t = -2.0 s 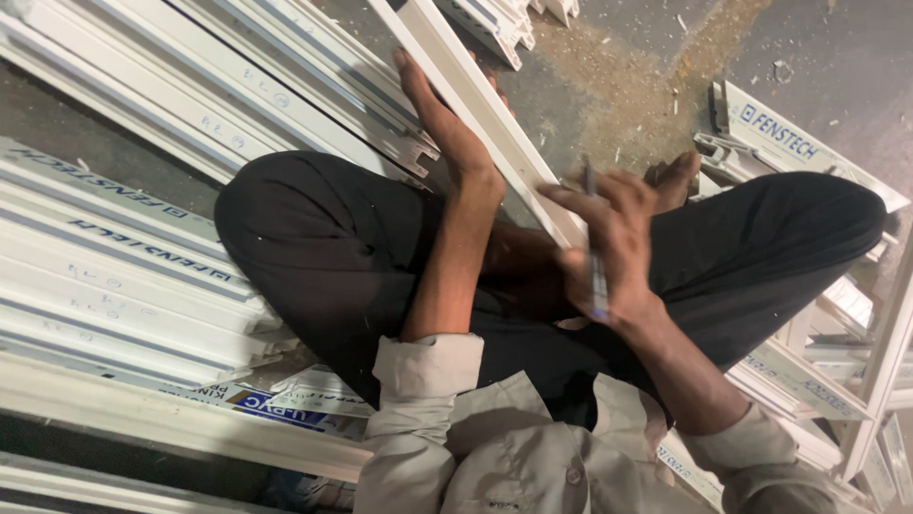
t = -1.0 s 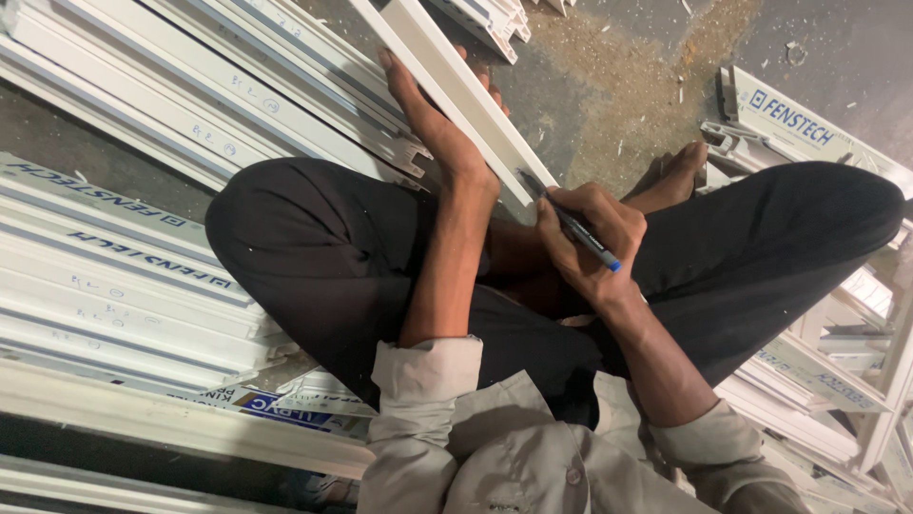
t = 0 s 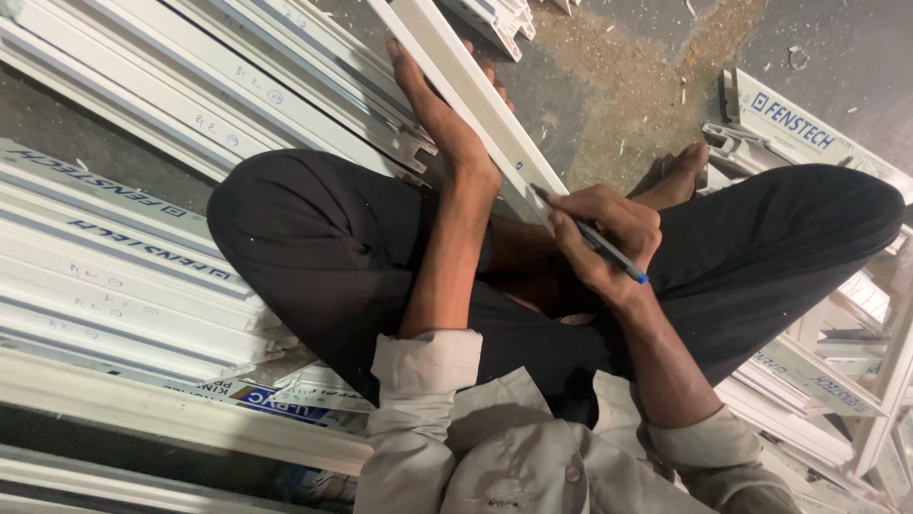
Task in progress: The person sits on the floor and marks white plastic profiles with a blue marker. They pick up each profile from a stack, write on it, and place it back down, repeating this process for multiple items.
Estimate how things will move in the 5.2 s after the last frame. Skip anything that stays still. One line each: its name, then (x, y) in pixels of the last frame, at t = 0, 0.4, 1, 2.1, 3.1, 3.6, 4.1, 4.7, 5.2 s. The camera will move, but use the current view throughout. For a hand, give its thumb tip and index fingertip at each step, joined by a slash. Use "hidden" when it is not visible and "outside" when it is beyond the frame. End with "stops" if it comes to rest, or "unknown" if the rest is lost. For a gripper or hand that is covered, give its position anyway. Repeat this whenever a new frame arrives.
blue-capped marker: (589, 234) (590, 227) (580, 228) (583, 234) (592, 238) (602, 240) (594, 246) (603, 241) (615, 244)
right hand: (560, 211)/(564, 192) (558, 205)/(562, 197) (546, 202)/(552, 197) (550, 204)/(557, 203) (560, 212)/(567, 209) (567, 213)/(574, 210) (562, 218)/(570, 215) (569, 213)/(574, 213) (593, 206)/(588, 216)

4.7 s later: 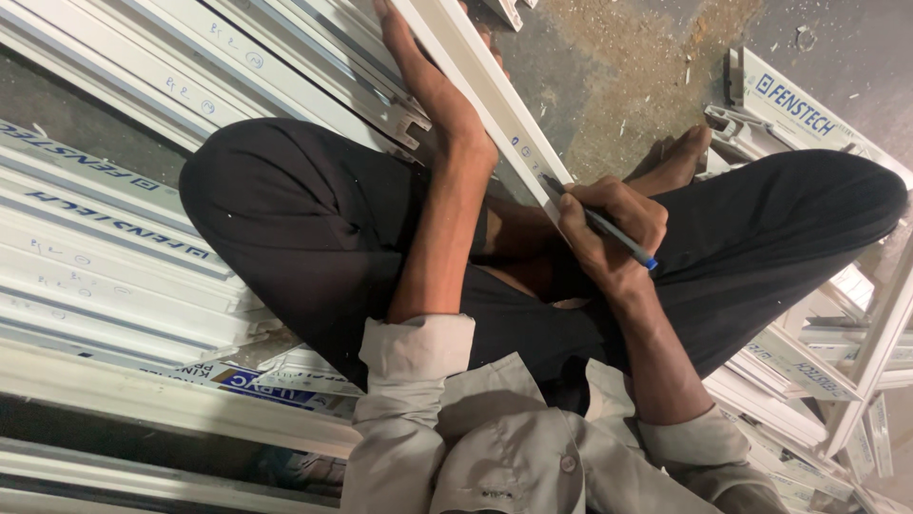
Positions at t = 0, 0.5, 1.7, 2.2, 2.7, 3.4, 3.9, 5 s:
blue-capped marker: (601, 224) (612, 227) outside outside outside outside outside outside
white plastic profile: (465, 76) (465, 76) outside stops
white plastic profile with Fenstech label: hidden hidden hidden hidden outside (692, 49) outside outside
left hand: (389, 32)/(461, 15) (395, 35)/(449, 7) (463, 8)/(470, 6) (448, 45)/(462, 50) (449, 2)/outside outside outside outside
right hand: (566, 194)/(572, 194) (591, 188)/(585, 198) outside unknown

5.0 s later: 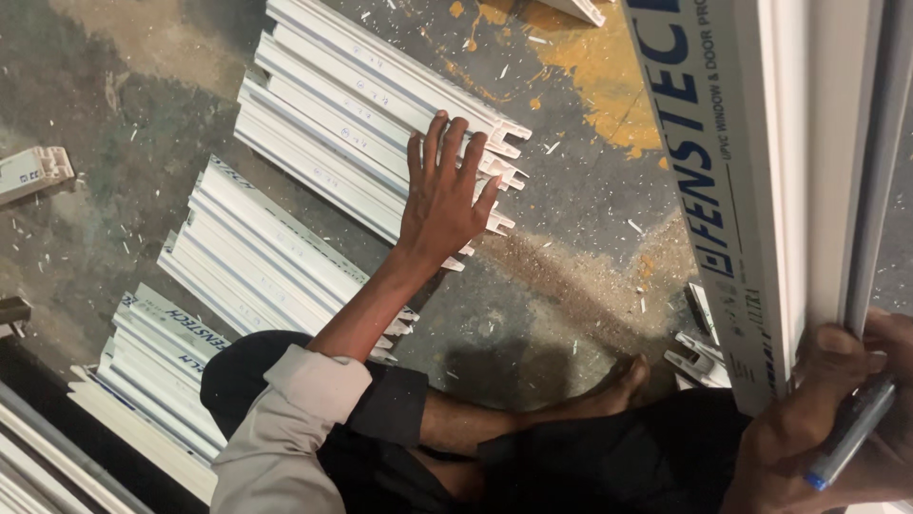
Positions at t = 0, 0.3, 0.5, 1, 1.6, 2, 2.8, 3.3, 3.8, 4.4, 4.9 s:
blue-capped marker: (860, 425) (858, 428) (856, 431) (871, 428) (878, 416) (862, 408) (516, 451) (456, 480) (490, 476) stops
white plastic profile with Fenstech label: (778, 171) (766, 175) (765, 179) (783, 175) (789, 166) (760, 162) (428, 351) (419, 386) (446, 340) (446, 345) (457, 339)
left hand: (495, 180)/(477, 136) (496, 180)/(478, 135) (495, 181)/(478, 138) (495, 182)/(479, 140) (477, 243)/(448, 182) (480, 245)/(445, 181) (323, 278)/(372, 249) (348, 275)/(406, 271) (355, 278)/(407, 259) (357, 285)/(415, 267) (362, 285)/(420, 255)
right hand: (835, 349)/(831, 341) (835, 353)/(825, 342) (825, 362)/(821, 345) (852, 366)/(865, 338) (818, 360)/(876, 347) (833, 327)/(848, 314) (505, 432)/(488, 409) (430, 448)/(435, 426) (474, 444)/(478, 440) (476, 441)/(485, 441) (475, 443)/(484, 446)

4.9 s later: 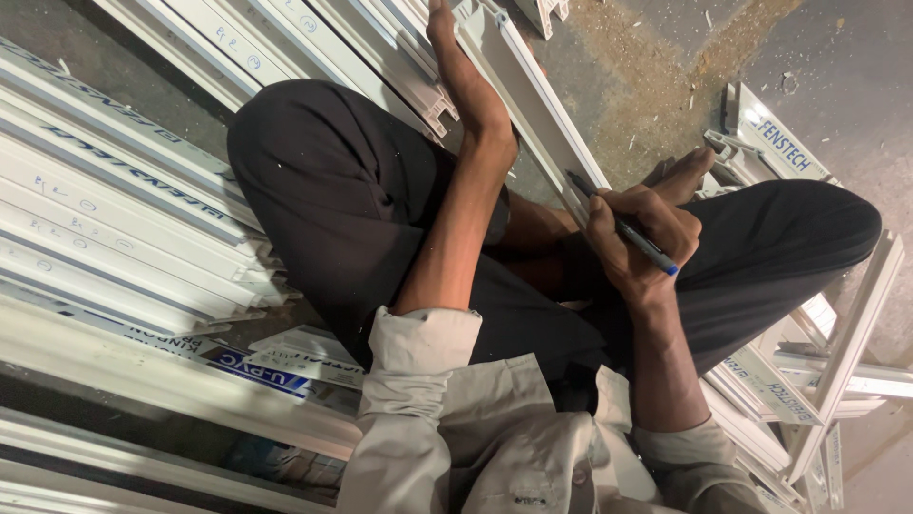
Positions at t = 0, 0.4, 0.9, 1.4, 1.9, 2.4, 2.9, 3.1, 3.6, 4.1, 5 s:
blue-capped marker: (623, 224) (629, 224) (620, 223) (640, 239) (632, 236) (633, 228) (640, 243) (641, 246) (646, 242) (651, 242) (695, 230)
white plastic profile with Fenstech label: (539, 114) (542, 116) (536, 109) (546, 121) (540, 119) (546, 120) (550, 126) (550, 129) (552, 127) (556, 127) (571, 121)
left hand: (437, 24)/(492, 10) (444, 26)/(470, 3) (447, 30)/(461, 0) (454, 26)/(469, 5) (459, 30)/(472, 15) (464, 24)/(477, 11) (471, 28)/(482, 19) (474, 31)/(484, 23) (481, 27)/(489, 23) (489, 24)/(496, 23) (511, 8)/outside
right hand: (600, 197)/(608, 201) (606, 196)/(614, 202) (598, 197)/(606, 202) (619, 214)/(622, 200) (611, 208)/(613, 204) (610, 206)/(612, 199) (620, 216)/(622, 210) (619, 218)/(620, 214) (625, 215)/(626, 210) (632, 214)/(634, 208) (681, 220)/(666, 195)

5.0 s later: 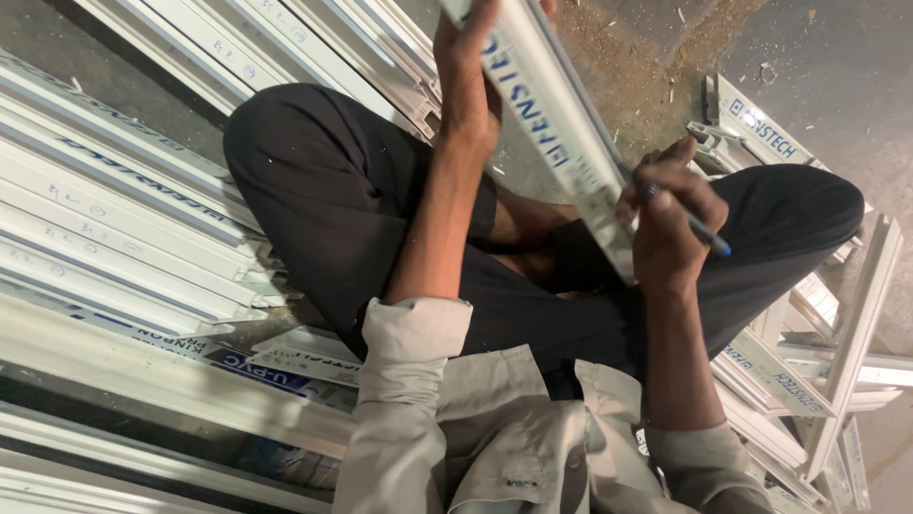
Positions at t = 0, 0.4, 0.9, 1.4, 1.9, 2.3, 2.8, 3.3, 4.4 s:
blue-capped marker: (676, 211) (663, 245) (633, 229) (634, 224) (682, 216) (639, 183) (599, 181) stops
white plastic profile with Fenstech label: (549, 114) (529, 133) (513, 125) (521, 130) (533, 133) (532, 112) (508, 84) (503, 81) (502, 78)
left hand: (484, 11)/(514, 2) (402, 14)/outside (396, 16)/(487, 3) (404, 20)/(490, 6) (402, 13)/outside outside/(469, 31) outside/(470, 0) stops
right hand: (661, 203)/(646, 180) (637, 225)/(647, 206) (593, 209)/(599, 201) (601, 201)/(603, 194) (655, 183)/(653, 169) (611, 159)/(601, 145) (576, 167)/(581, 149) (567, 163)/(570, 157) (563, 159)/(571, 159)

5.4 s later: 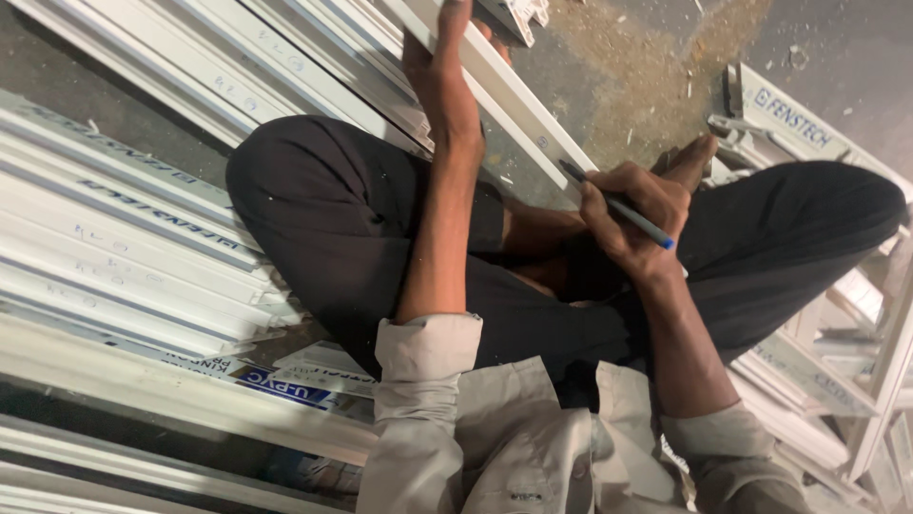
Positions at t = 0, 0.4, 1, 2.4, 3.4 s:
blue-capped marker: (618, 206) (606, 205) (621, 201) (614, 205) (672, 14)
white plastic profile with Fenstech label: (511, 103) (503, 101) (509, 100) (509, 104) outside
left hand: (457, 9)/(465, 19) (454, 11)/(456, 10) (452, 12)/(453, 8) (450, 15)/(452, 12) outside
right hand: (590, 186)/(595, 181) (578, 184)/(586, 181) (589, 184)/(594, 178) (590, 188)/(592, 183) (631, 74)/(656, 11)

